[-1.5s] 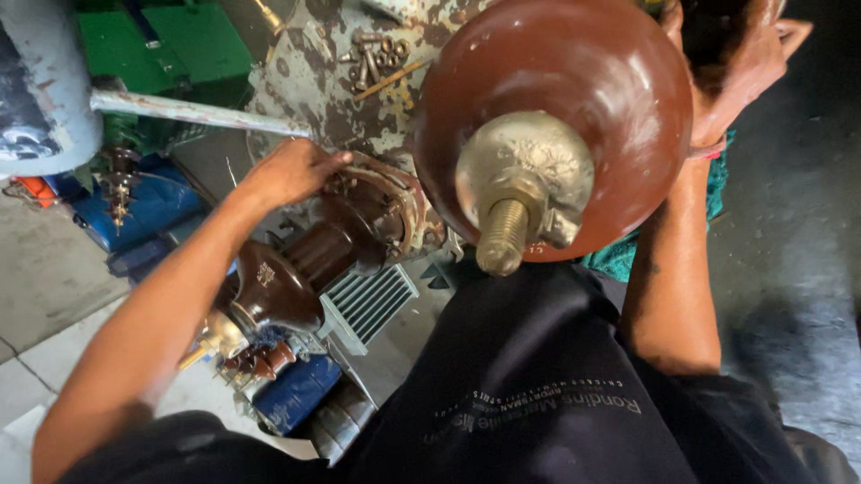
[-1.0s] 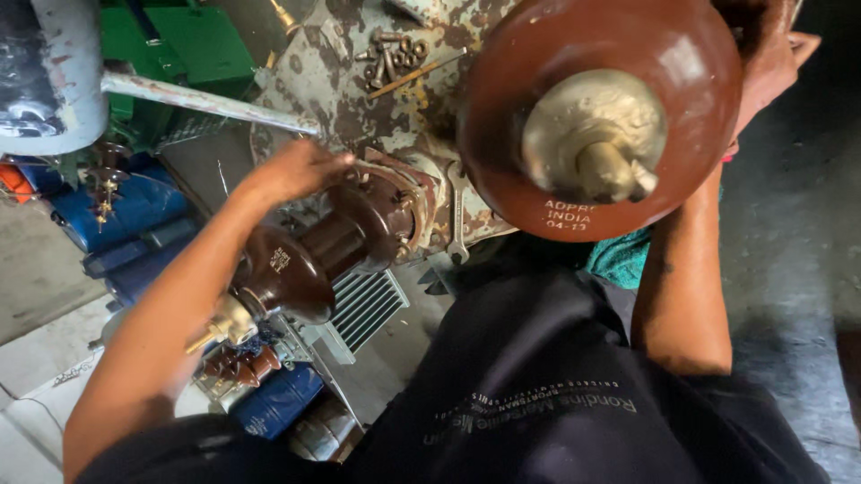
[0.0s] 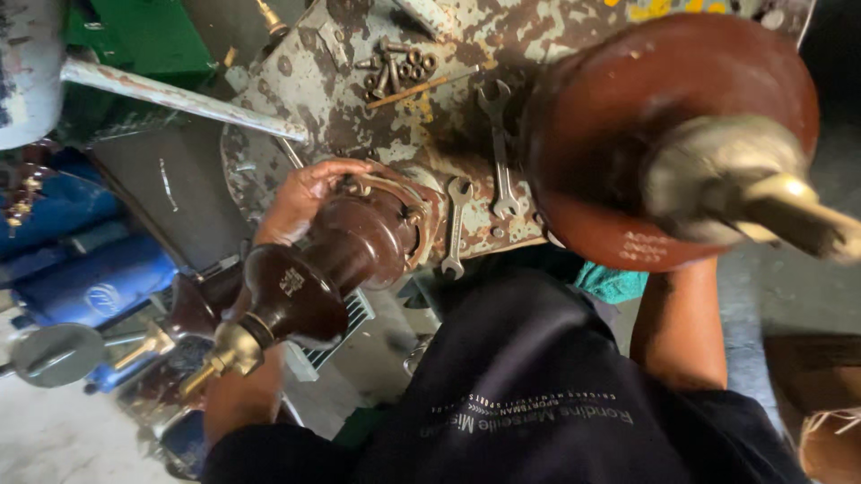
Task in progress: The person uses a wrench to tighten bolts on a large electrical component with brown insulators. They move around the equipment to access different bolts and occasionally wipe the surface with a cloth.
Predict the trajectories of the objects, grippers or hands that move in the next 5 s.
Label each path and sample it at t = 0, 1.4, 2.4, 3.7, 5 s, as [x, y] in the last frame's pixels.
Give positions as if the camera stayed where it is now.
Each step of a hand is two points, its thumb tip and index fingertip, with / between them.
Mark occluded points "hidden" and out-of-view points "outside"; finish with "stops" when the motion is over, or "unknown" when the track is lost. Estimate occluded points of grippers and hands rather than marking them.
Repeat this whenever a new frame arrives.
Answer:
left hand: [347, 192]/[359, 172] [378, 212]/[367, 186] [377, 209]/[378, 179] [390, 201]/[364, 179] [352, 207]/[366, 187]
right hand: [705, 101]/[725, 87] [520, 277]/[528, 262] [492, 247]/[501, 233] [433, 189]/[440, 167] [441, 187]/[442, 162]

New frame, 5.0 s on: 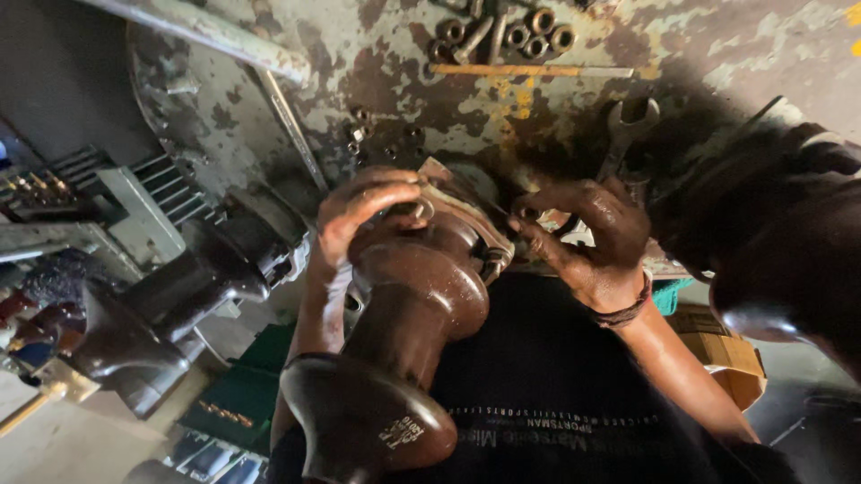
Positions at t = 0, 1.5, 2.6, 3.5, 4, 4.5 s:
small steel hex nut: [526, 214] [449, 211] [435, 204] [418, 213] hidden hidden
left hand: [379, 211]/[401, 185] [419, 217]/[429, 183] [424, 213]/[404, 196] [327, 219]/[449, 195] [400, 196]/[452, 163] [447, 191]/[463, 147]
right hand: [519, 222]/[535, 197] [455, 232]/[450, 201] [449, 220]/[431, 195] [566, 22]/outside outside outside

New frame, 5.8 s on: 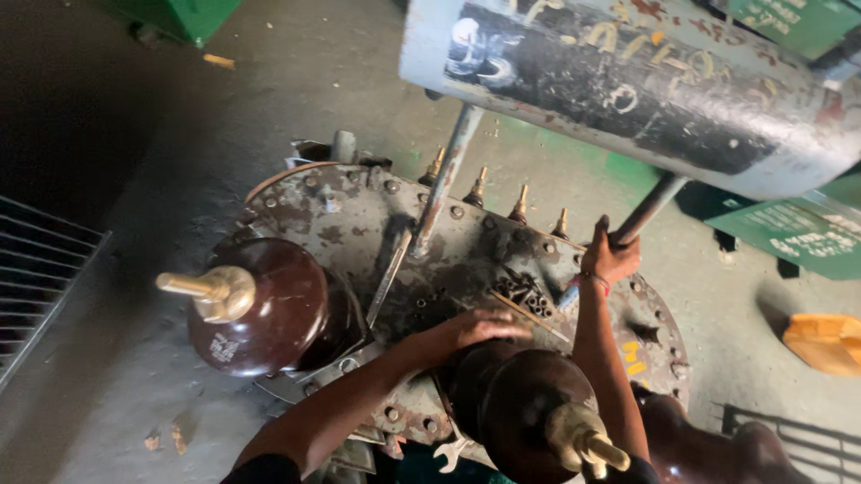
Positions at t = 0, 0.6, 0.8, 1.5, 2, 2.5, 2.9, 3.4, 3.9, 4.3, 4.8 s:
left hand: [507, 352]/[532, 332] [502, 332]/[533, 330] [505, 351]/[528, 335] [499, 357]/[526, 342] [498, 360]/[519, 342] [502, 359]/[525, 339] [497, 348]/[527, 342] [497, 345]/[525, 334] [491, 348]/[501, 340] [481, 355]/[504, 343] [481, 356]/[506, 342]

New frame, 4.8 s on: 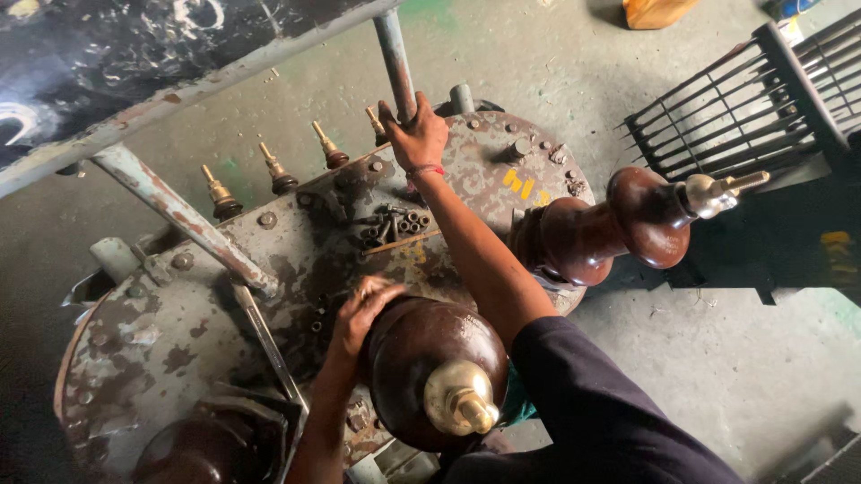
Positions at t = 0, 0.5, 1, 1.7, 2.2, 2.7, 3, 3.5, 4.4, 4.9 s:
left hand: [393, 314]/[400, 283] [391, 316]/[400, 287] [395, 317]/[398, 282] [397, 318]/[397, 281] [394, 317]/[398, 279] [395, 319]/[400, 283] [395, 319]/[398, 286] [380, 316]/[385, 294] [390, 321]/[392, 280] [380, 311]/[390, 282]

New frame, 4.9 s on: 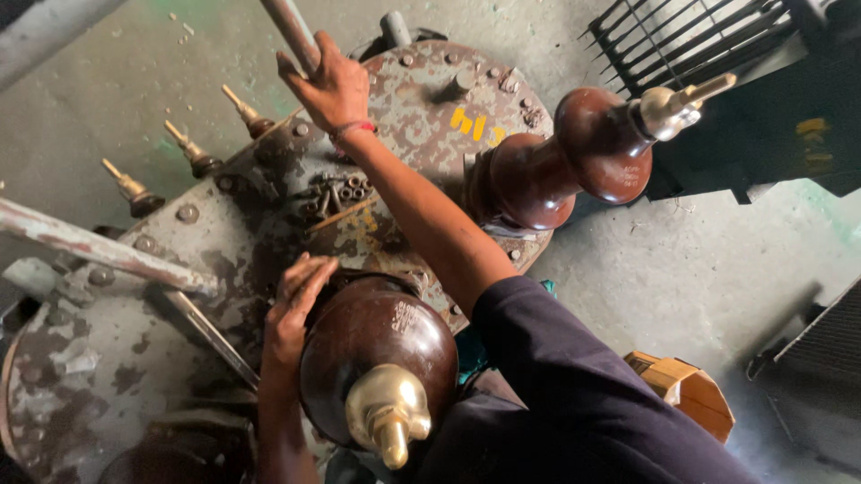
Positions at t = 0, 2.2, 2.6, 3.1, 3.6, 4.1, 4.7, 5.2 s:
small open-ended steel wrench: hidden [446, 320] [463, 320] [424, 342] [475, 339] [468, 373] [431, 320] [447, 277]
left hand: [331, 290]/[332, 260] [302, 287]/[302, 280] [400, 344]/[398, 334] [392, 326]/[386, 311] [412, 319]/[394, 316] [394, 344]/[381, 348] [397, 315]/[381, 310] [403, 315]/[401, 298]
right hand: [271, 55]/[312, 51] [442, 344]/[446, 338] [478, 318]/[481, 317] [423, 351]/[430, 354] [477, 348]/[487, 351] [468, 374]/[471, 374] [424, 329]/[424, 321] [449, 284]/[468, 284]

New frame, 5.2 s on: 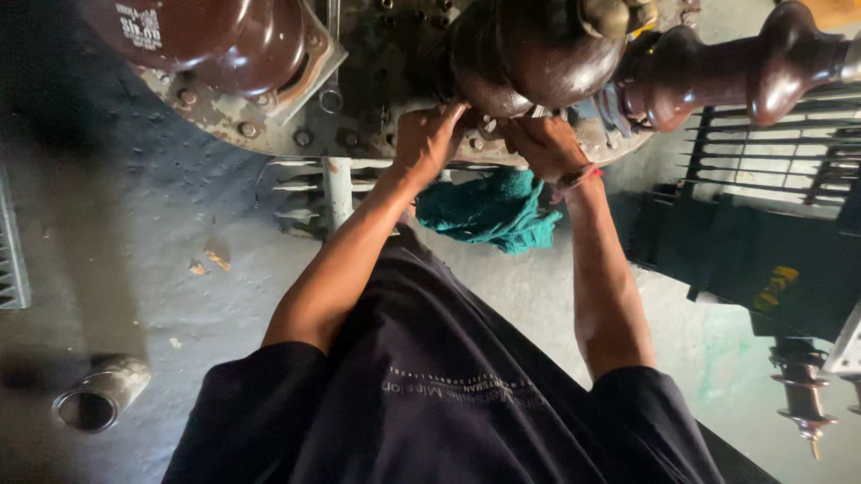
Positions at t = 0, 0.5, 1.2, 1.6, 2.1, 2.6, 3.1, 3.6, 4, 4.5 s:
small open-ended steel wrench: [511, 125] [507, 132] [503, 127] [509, 165] [506, 142] [498, 138] [514, 135] [513, 127] [502, 140] [485, 145]
left hand: [454, 123]/[472, 102] [458, 116]/[479, 95] [465, 114]/[482, 95] [486, 137]/[476, 111] [474, 131]/[476, 107] [463, 124]/[474, 97] [465, 128]/[477, 106] [469, 127]/[479, 98] [466, 125]/[479, 96] [450, 130]/[456, 113]
right hand: [511, 128]/[517, 148] [505, 137]/[497, 143] [506, 125]/[498, 137] [510, 165]/[501, 183] [505, 143]/[506, 158] [496, 142]/[489, 151] [509, 143]/[506, 150] [514, 130]/[513, 127] [497, 154]/[489, 136] [491, 149]/[485, 169]

